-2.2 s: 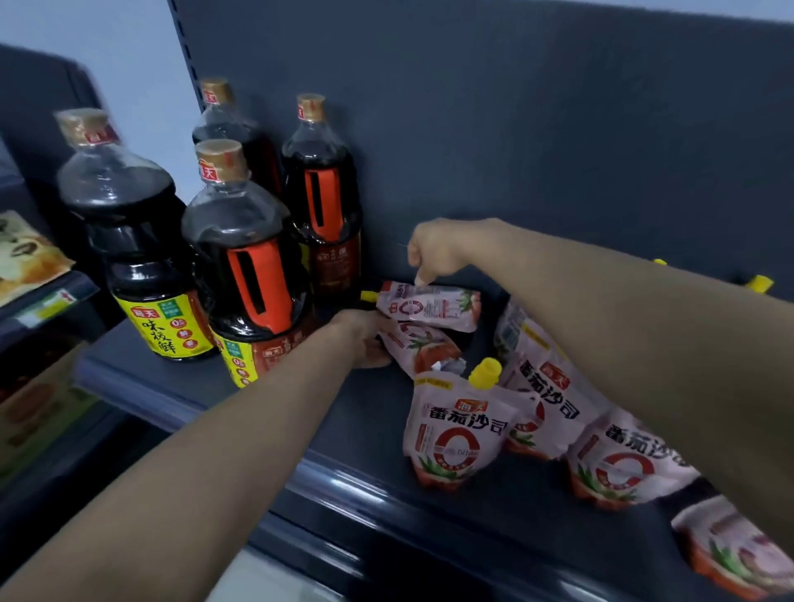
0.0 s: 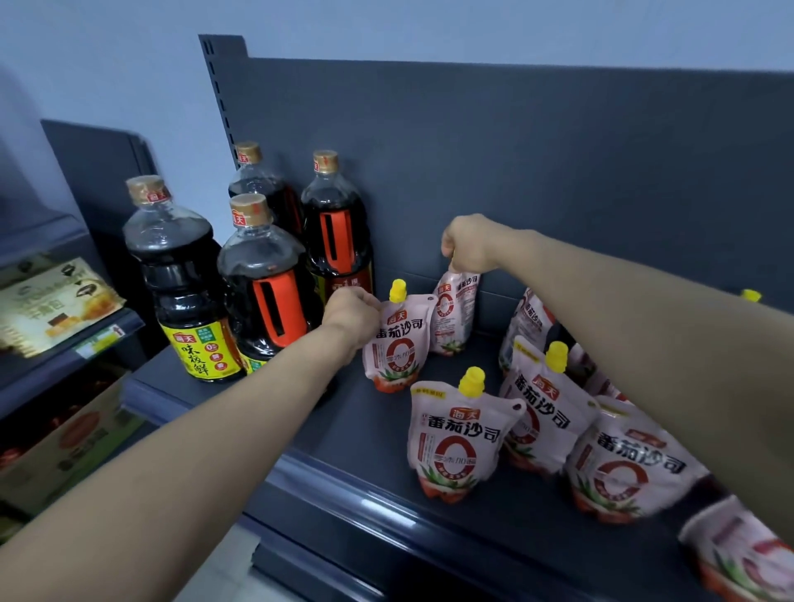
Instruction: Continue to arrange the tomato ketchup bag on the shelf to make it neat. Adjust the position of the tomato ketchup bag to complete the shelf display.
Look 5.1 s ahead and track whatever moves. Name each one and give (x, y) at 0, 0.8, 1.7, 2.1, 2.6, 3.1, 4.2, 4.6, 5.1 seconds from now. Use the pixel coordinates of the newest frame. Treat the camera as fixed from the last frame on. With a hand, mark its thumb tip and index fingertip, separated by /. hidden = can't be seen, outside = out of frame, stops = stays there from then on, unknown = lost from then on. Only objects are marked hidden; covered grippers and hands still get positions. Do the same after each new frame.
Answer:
left hand: (387, 315)/(385, 312) (518, 245)/(538, 231) outside outside outside outside outside outside outside
right hand: (450, 265)/(450, 258) (580, 243)/(580, 215) outside outside outside outside outside outside outside

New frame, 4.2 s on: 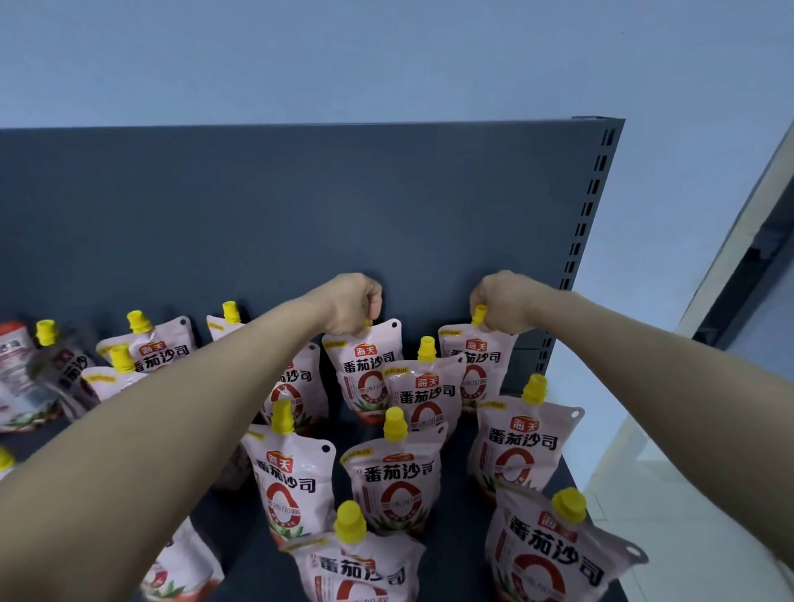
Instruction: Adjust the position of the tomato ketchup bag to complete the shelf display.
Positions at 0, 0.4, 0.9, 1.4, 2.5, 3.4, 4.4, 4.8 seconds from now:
pink ketchup pouch: (365, 369) (355, 366) (378, 366) (388, 352) stops
pink ketchup pouch: (424, 392) (424, 392) (424, 392) (424, 392) (388, 402) (384, 406) (386, 397) (386, 397)
pink ketchup pouch: (521, 443) (521, 443) (521, 443) (521, 443) (491, 424) (489, 429) (496, 451) (496, 451)
left hand: (360, 334)/(372, 321) (353, 330)/(369, 325) (386, 332)/(402, 325) (407, 298)/(414, 293) (379, 385)/(367, 384) (371, 399)/(362, 392) (361, 340)/(374, 332) (430, 433)/(411, 407)
right hand: (486, 321)/(474, 316) (482, 324)/(467, 316) (499, 319)/(479, 319) (479, 304)/(485, 307) (495, 381)/(494, 369) (494, 375)/(480, 359) (484, 344)/(476, 336) (455, 411)/(474, 404)

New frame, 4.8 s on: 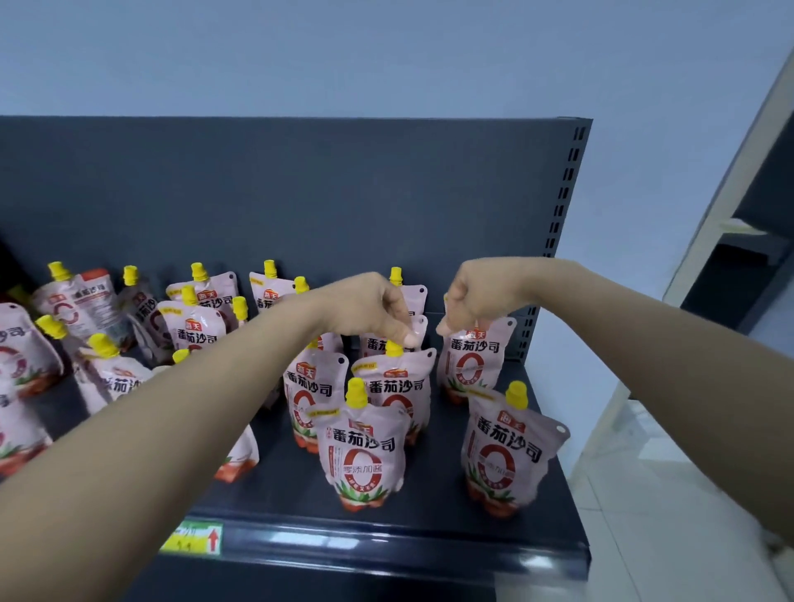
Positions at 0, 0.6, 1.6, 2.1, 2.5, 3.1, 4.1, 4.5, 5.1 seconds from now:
pink ketchup pouch: (506, 449) (508, 447) (478, 403) (453, 414) stops
pink ketchup pouch: (361, 452) (361, 452) (361, 452) (364, 450) (373, 450) (375, 449) (398, 434) (401, 431) (391, 431)
pink ketchup pouch: (315, 395) (315, 395) (315, 395) (318, 392) (321, 386) (330, 372) (336, 374) (336, 376) (321, 391)
left hand: (419, 344)/(408, 332) (386, 368)/(385, 363) (363, 350)/(383, 338) (280, 365)/(311, 340) (296, 348)/(321, 320) (306, 376)/(317, 316) (329, 367)/(357, 314) (331, 354)/(348, 329) (312, 366)/(333, 327)
right hand: (439, 330)/(455, 331) (518, 397)/(515, 387) (459, 328)/(457, 326) (349, 415)/(379, 404) (366, 410)/(393, 405) (363, 407)/(384, 405) (384, 385)/(393, 378) (393, 378)/(408, 374) (379, 384)/(394, 381)

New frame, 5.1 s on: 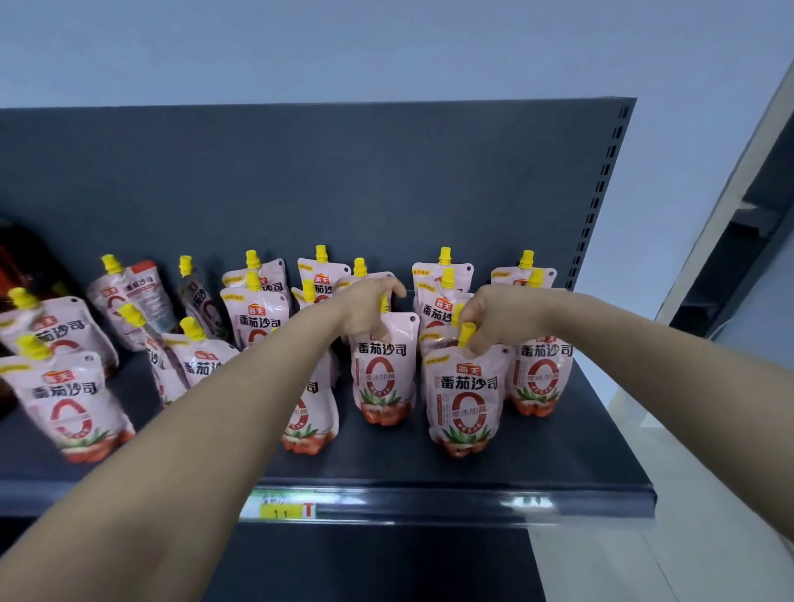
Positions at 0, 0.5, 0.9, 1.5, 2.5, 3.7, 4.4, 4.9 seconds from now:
pink ketchup pouch: (466, 397) (491, 407) (535, 403) (539, 404) (568, 421) stops
pink ketchup pouch: (385, 367) (384, 384) (390, 385) (445, 406) (456, 420) stops
left hand: (385, 342)/(400, 305) (396, 363)/(396, 346) (401, 362)/(398, 351) (465, 373)/(452, 360) (490, 391)/(476, 380) (435, 334)/(437, 328) (435, 338)/(434, 333) (427, 338)/(428, 333)
right hand: (463, 352)/(477, 349) (498, 374)/(514, 368) (542, 374)/(552, 361) (549, 374)/(552, 357) (587, 404)/(569, 388) (552, 332)/(565, 334) (557, 336)/(574, 338) (555, 332)/(553, 319)

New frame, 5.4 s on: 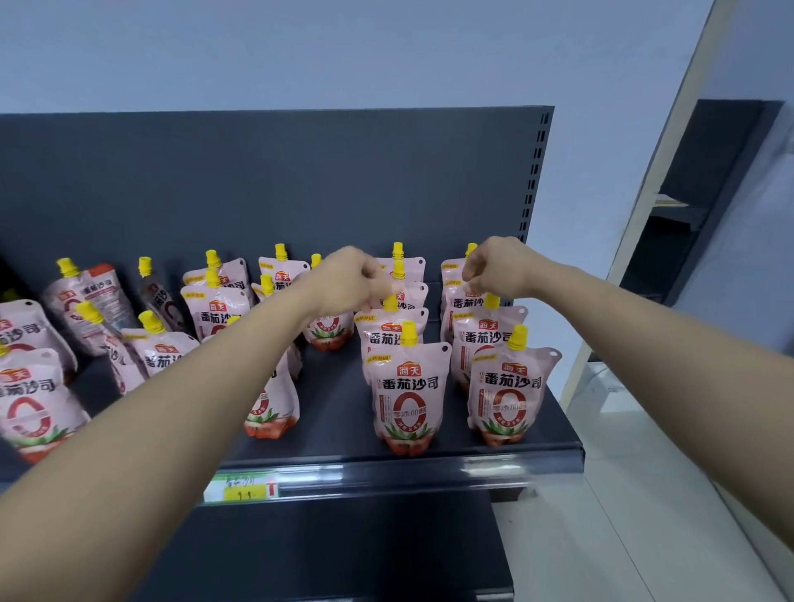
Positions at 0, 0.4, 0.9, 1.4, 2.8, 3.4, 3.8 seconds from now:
pink ketchup pouch: (325, 313) (325, 313) (325, 313) (325, 313) (325, 313) (325, 313) (308, 293)
left hand: (399, 288)/(388, 300) (384, 363)/(377, 361) (370, 302)/(367, 309) (368, 288)/(372, 256) (365, 265)/(364, 260) (249, 258)/(258, 239) (268, 264)/(272, 261)
right hand: (467, 285)/(467, 281) (454, 294)/(452, 290) (432, 286)/(432, 281) (461, 266)/(458, 259) (435, 249)/(437, 242) (324, 266)/(328, 253) (323, 277)/(332, 273)

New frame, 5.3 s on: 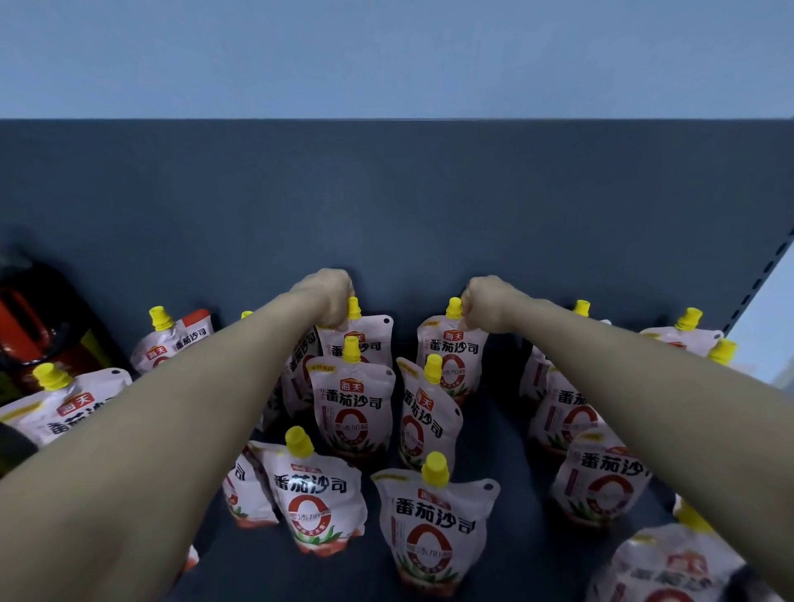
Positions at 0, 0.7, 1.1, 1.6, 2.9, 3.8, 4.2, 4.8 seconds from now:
pink ketchup pouch: (351, 405) (351, 405) (348, 404) (355, 400) (340, 392) (343, 403) stops
pink ketchup pouch: (428, 416) (428, 416) (434, 406) (468, 407) (456, 406) (454, 439) stops
pink ketchup pouch: (311, 496) (311, 496) (311, 496) (311, 496) (311, 496) (312, 523) (327, 510) (324, 492)
pink ketchup pouch: (433, 528) (433, 528) (433, 528) (433, 528) (433, 528) (432, 514) (449, 494) (466, 460)
left hand: (342, 328)/(342, 318) (343, 296)/(350, 287) (332, 382)/(336, 363) (343, 370)/(341, 356) (324, 374)/(322, 361) (297, 464)/(313, 426) (303, 444)/(295, 450) (313, 433)/(299, 438)
right hand: (461, 326)/(472, 322) (411, 317)/(443, 328) (437, 390)/(442, 384) (474, 374)/(460, 359) (465, 370)/(449, 358) (412, 518)/(430, 478) (462, 474)/(465, 452) (471, 435)/(456, 401)

